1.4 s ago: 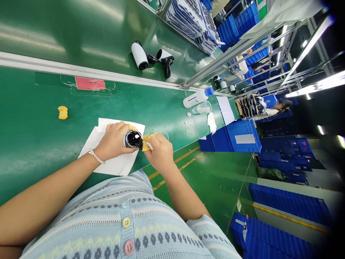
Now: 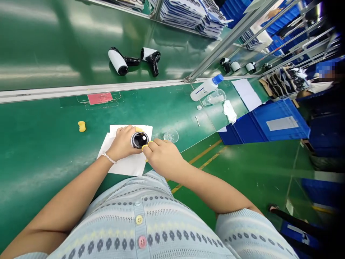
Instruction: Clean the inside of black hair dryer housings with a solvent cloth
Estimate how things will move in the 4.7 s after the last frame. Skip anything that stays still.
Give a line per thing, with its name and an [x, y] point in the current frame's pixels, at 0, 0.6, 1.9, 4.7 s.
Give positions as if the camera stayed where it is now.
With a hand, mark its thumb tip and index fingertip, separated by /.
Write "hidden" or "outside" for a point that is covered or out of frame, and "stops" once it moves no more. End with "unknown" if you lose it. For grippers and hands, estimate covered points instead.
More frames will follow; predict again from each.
black hair dryer housing: [140, 140] [140, 141] [133, 137] [109, 125]
yellow and white cleaning cloth: [146, 149] [151, 144] [143, 149] [172, 154]
left hand: [143, 147]/[141, 136] [144, 148]/[140, 136] [142, 145]/[142, 134] [110, 130]/[101, 114]
right hand: [152, 150]/[149, 153] [149, 148]/[152, 148] [136, 152]/[135, 148] [168, 151]/[165, 150]

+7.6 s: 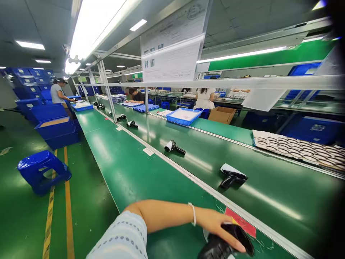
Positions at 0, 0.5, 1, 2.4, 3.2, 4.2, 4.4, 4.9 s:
black hair dryer housing: [226, 243] outside outside outside outside outside outside outside

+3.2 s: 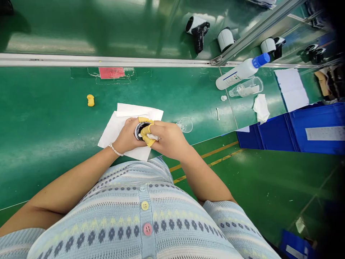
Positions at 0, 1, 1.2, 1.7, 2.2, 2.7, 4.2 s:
yellow and white cleaning cloth: [149, 135] [149, 129] [149, 128] [159, 126] [164, 125] [157, 129] [157, 139]
right hand: [148, 137]/[146, 136] [151, 132]/[148, 130] [151, 132]/[147, 129] [157, 127]/[155, 127] [161, 126]/[159, 126] [160, 128]/[158, 129] [157, 141]/[155, 140]

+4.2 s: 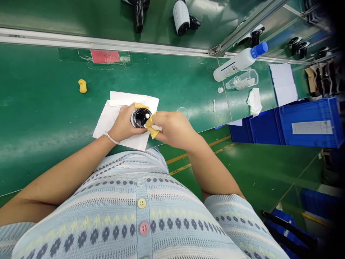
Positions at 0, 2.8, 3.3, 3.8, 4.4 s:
black hair dryer housing: [141, 118] hidden hidden [127, 107] [141, 115]
yellow and white cleaning cloth: [154, 127] hidden hidden [163, 131] [175, 113]

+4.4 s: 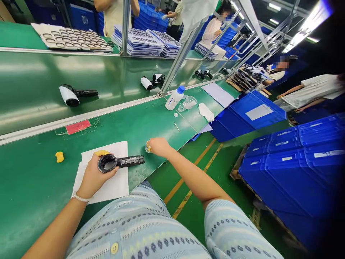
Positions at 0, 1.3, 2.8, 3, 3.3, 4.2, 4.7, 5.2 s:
yellow and white cleaning cloth: [148, 147] [116, 168] [117, 161] [116, 168] [115, 168] [125, 155] [124, 162] [129, 163]
left hand: [117, 165]/[109, 154] [121, 172]/[117, 160] [120, 171]/[116, 162] [119, 170]/[117, 162] [119, 170]/[117, 162] [124, 169]/[117, 160] [123, 170]/[118, 158] [124, 169]/[119, 158]
right hand: [153, 148]/[150, 149] [117, 170]/[115, 170] [118, 166]/[115, 164] [117, 169]/[115, 168] [117, 169]/[116, 167] [127, 158]/[126, 159] [127, 160]/[126, 163] [132, 162]/[130, 164]

